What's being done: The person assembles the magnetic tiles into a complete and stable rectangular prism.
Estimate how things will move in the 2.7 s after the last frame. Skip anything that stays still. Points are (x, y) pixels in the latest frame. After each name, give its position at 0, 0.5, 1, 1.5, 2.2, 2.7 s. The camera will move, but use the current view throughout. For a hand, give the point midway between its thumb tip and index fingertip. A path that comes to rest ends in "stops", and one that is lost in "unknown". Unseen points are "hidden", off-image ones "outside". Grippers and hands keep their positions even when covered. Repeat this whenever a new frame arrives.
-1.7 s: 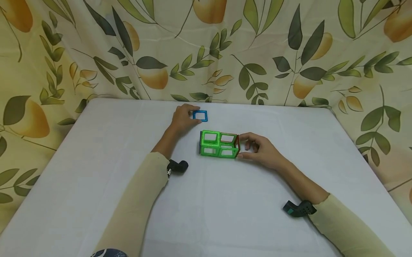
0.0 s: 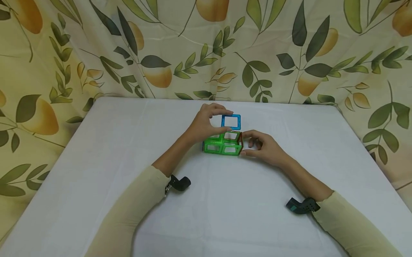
blue square magnetic tile: (231, 122) (235, 131) (234, 135) stops
left hand: (238, 121) (243, 130) (241, 133) (241, 137) (239, 137) (236, 135)

